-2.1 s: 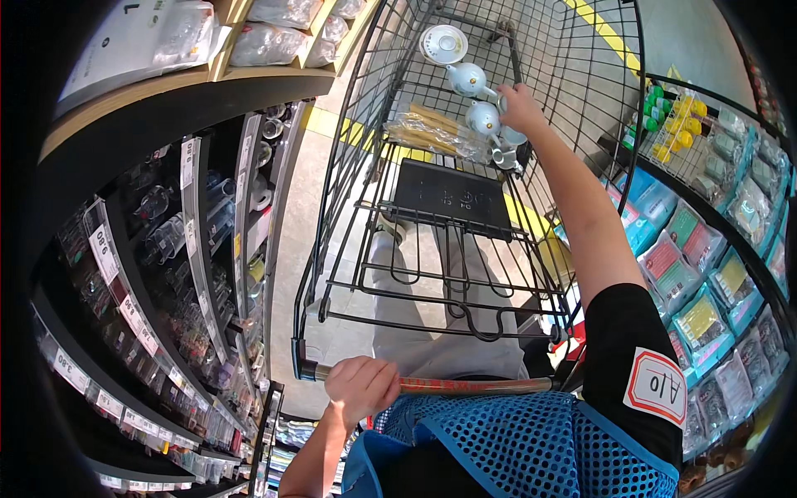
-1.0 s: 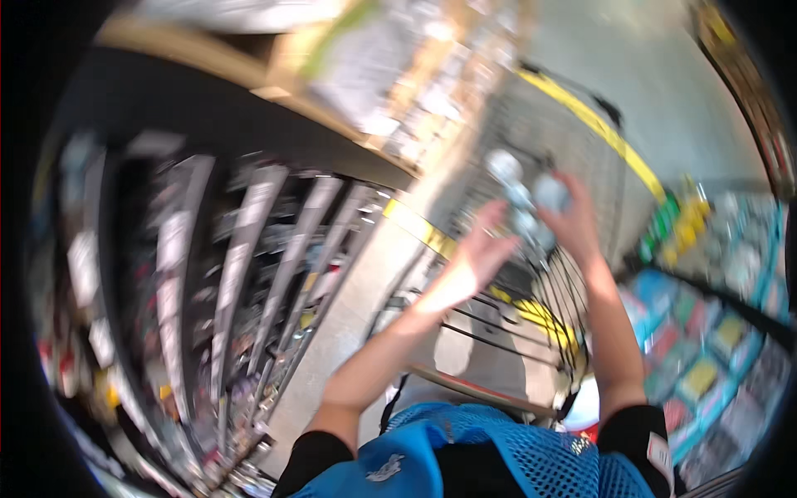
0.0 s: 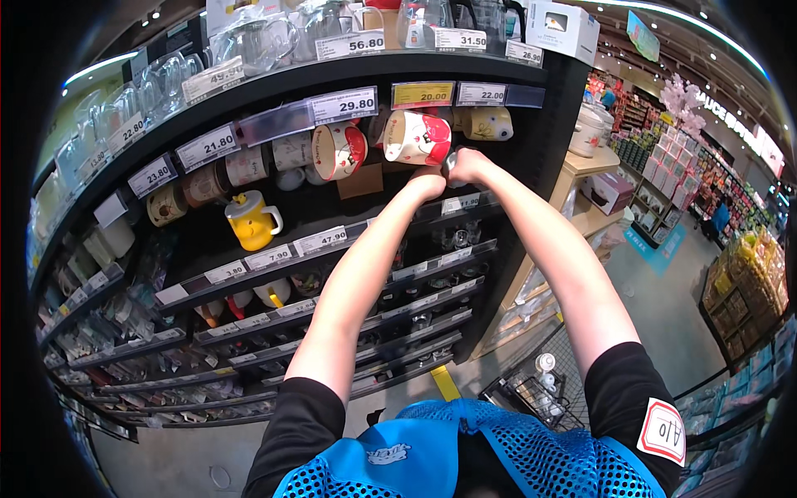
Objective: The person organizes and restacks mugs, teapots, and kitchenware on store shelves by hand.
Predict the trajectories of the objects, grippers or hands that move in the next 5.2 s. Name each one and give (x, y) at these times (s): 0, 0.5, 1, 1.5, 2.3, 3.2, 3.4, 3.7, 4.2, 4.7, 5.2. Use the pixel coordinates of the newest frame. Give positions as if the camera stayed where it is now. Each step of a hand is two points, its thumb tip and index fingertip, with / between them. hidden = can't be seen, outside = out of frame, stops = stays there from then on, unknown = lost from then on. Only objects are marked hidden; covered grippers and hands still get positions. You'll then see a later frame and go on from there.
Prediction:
stack of small pale teacups: (450, 163) (449, 186) (455, 184) (451, 177) stops
stack of small pale teacups: (557, 403) (557, 403) (557, 403) (557, 403) (557, 403) (549, 409) (553, 406) (579, 387) (554, 343) (490, 256) (498, 163)
left hand: (441, 179)/(440, 172) (434, 186)/(435, 181) (439, 183)/(436, 181) (422, 196)/(419, 189) (520, 410)/(527, 399) (518, 411)/(524, 405) (521, 408)/(527, 403) (556, 388)/(557, 376) (547, 339)/(556, 343) (477, 242)/(493, 240) (474, 158)/(504, 161)
right hand: (443, 181)/(455, 165) (440, 194)/(445, 183) (441, 191)/(449, 176) (458, 197)/(462, 164) (562, 413)/(570, 407) (546, 414)/(550, 408) (549, 412)/(555, 407) (572, 391)/(577, 387) (550, 351)/(554, 334) (483, 267)/(487, 233) (488, 175)/(505, 147)

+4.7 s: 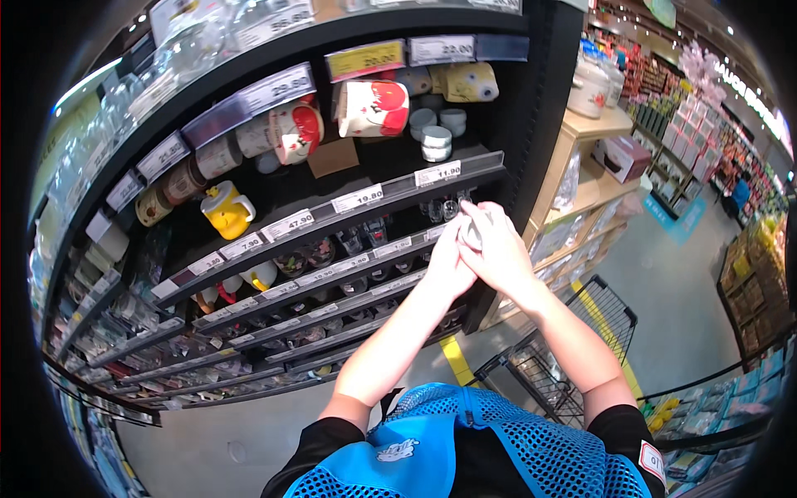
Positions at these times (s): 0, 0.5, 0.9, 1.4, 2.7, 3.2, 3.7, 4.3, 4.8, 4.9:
stack of small pale teacups: (473, 233) (485, 125) (482, 127) (471, 136) stops
pale blue teapot with bamboo pattern: (553, 375) (553, 375) (553, 375) (553, 375) (553, 375) (544, 378) (553, 377) (585, 324) (489, 312) (469, 303)
left hand: (462, 216)/(480, 212) (455, 121)/(493, 123) (441, 191)/(472, 192) (370, 343)/(391, 337) (495, 359)/(497, 360) (481, 379)/(478, 377) (503, 366)/(502, 362) (590, 329)/(579, 315) (483, 299)/(491, 293) (456, 289)/(474, 285)
right hand: (465, 245)/(469, 206) (473, 139)/(493, 107) (473, 133)/(494, 114) (463, 142)/(476, 122) (574, 363)/(582, 358) (537, 383)/(553, 377) (548, 380)/(560, 375) (582, 336)/(584, 311) (475, 320)/(483, 284) (459, 312)/(464, 277)

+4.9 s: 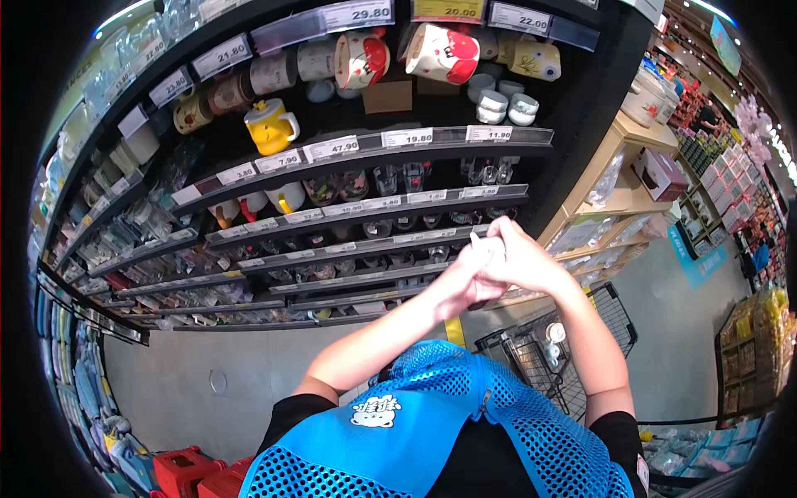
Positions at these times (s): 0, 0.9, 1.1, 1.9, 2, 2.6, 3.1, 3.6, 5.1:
pale blue teapot with bamboo pattern: (493, 264) (477, 247) (477, 230) (446, 253) (447, 254) (451, 269) (450, 269) (427, 271) (428, 277)
pale blue teapot lid with gold knob: hidden hidden hidden (471, 239) (473, 240) (517, 223) (476, 248) (469, 278) hidden
left hand: (485, 246)/(501, 248) (451, 245)/(468, 242) (456, 250)/(452, 222) (432, 269)/(451, 227) (436, 270)/(453, 230) (425, 277)/(449, 235) (441, 297)/(442, 226) (460, 324)/(401, 234) (430, 302)/(405, 258)
right hand: (484, 268)/(495, 236) (475, 273)/(480, 216) (496, 236)/(487, 195) (443, 293)/(449, 206) (445, 286)/(455, 207) (533, 219)/(499, 202) (492, 239)/(476, 224) (456, 288)/(452, 259) (403, 337)/(447, 255)

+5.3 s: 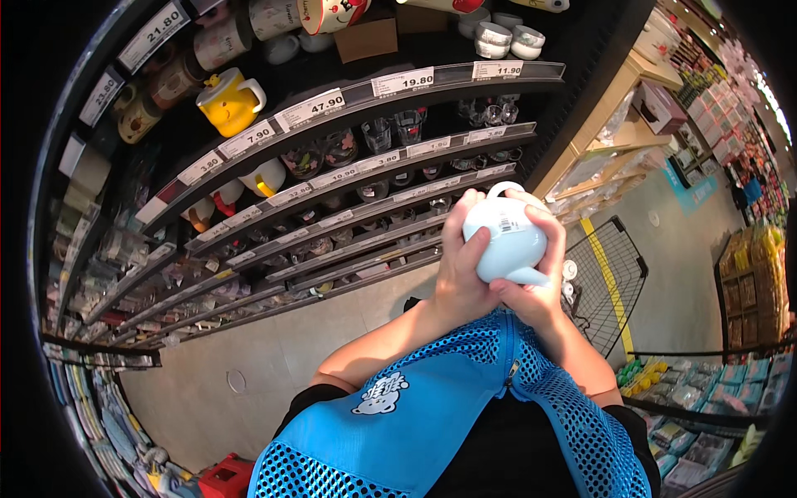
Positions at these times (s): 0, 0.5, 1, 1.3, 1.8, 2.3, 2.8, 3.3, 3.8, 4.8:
pale blue teapot with bamboo pattern: (504, 239) (539, 217) (482, 173) (481, 156) (504, 175) (541, 223) (491, 240) (318, 154) (279, 76) (283, 70)
left hand: (525, 268)/(479, 230) (526, 254)/(516, 197) (478, 211)/(459, 152) (476, 198)/(461, 133) (498, 218)/(487, 152) (547, 258)/(524, 193) (499, 268)/(460, 213) (356, 187)/(288, 124) (262, 108)/(252, 76) (229, 122)/(240, 98)
right hand: (484, 288)/(527, 207) (525, 248)/(545, 185) (462, 215)/(488, 141) (463, 192)/(492, 127) (483, 205)/(518, 152) (531, 247)/(547, 191) (485, 275)/(494, 203) (319, 192)/(320, 107) (279, 96)/(283, 47) (274, 94)/(287, 52)

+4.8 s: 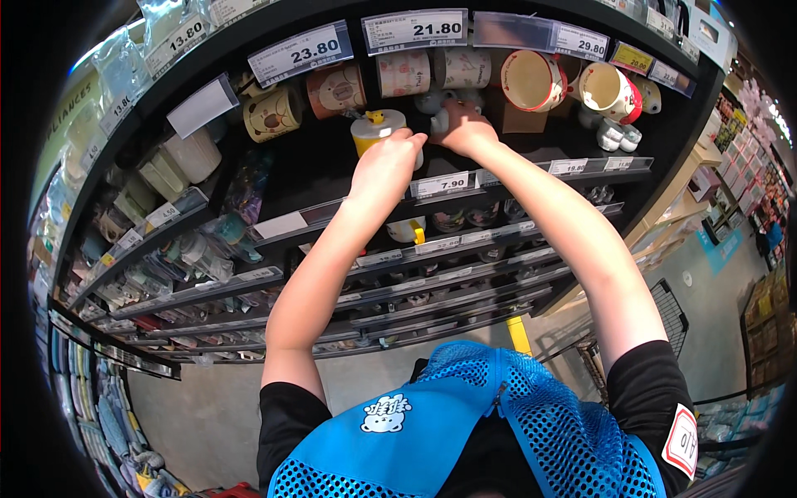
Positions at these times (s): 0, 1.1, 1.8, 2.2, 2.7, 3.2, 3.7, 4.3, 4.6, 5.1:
pale blue teapot with bamboo pattern: hidden hidden hidden hidden hidden (642, 339) (607, 351) (610, 355) (641, 341) (667, 258)
left hand: (405, 157)/(420, 137) (379, 162)/(392, 144) (387, 175)/(398, 135) (403, 171)/(406, 130) (534, 240)/(554, 219) (591, 356)/(597, 351) (532, 397)/(531, 392) (513, 400)/(513, 395) (559, 329)/(559, 326) (648, 294)/(635, 246)
right hand: (433, 142)/(446, 103) (425, 123)/(436, 100) (457, 151)/(471, 120) (467, 137)/(478, 129) (557, 195)/(559, 160) (671, 331)/(673, 328) (606, 358)/(617, 347) (607, 358)/(616, 347) (636, 345)/(642, 334) (661, 275)/(657, 232)

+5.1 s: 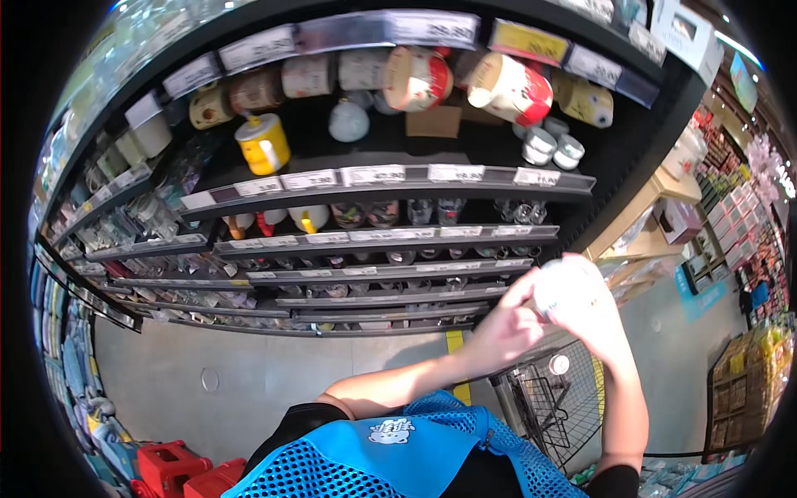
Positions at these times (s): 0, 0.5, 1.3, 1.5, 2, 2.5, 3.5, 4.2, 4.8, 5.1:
pale blue teapot with bamboo pattern: (349, 122) (349, 122) (355, 119) (368, 115) (358, 115) (354, 123) (343, 128) (343, 128) hidden hidden
pale blue teapot with bamboo pattern: (567, 293) (375, 151) (404, 139) (414, 136) (407, 135) (397, 130) (393, 120) (393, 120) hidden hidden
left hand: (539, 332)/(536, 271) (359, 177)/(348, 145) (364, 126)/(377, 100) (377, 130)/(381, 107) (373, 134)/(374, 123) (360, 141)/(360, 122) (100, 407)/(94, 409) (378, 448)/(441, 477) (590, 346)/(589, 341) (557, 372)/(555, 368)
right hand: (553, 313)/(568, 260) (356, 155)/(374, 148) (383, 140)/(415, 137) (388, 137)/(421, 136) (379, 128)/(409, 127) (383, 138)/(421, 137) (410, 165)/(442, 156) (607, 374)/(607, 377) (553, 369)/(563, 364) (556, 368)/(566, 362)

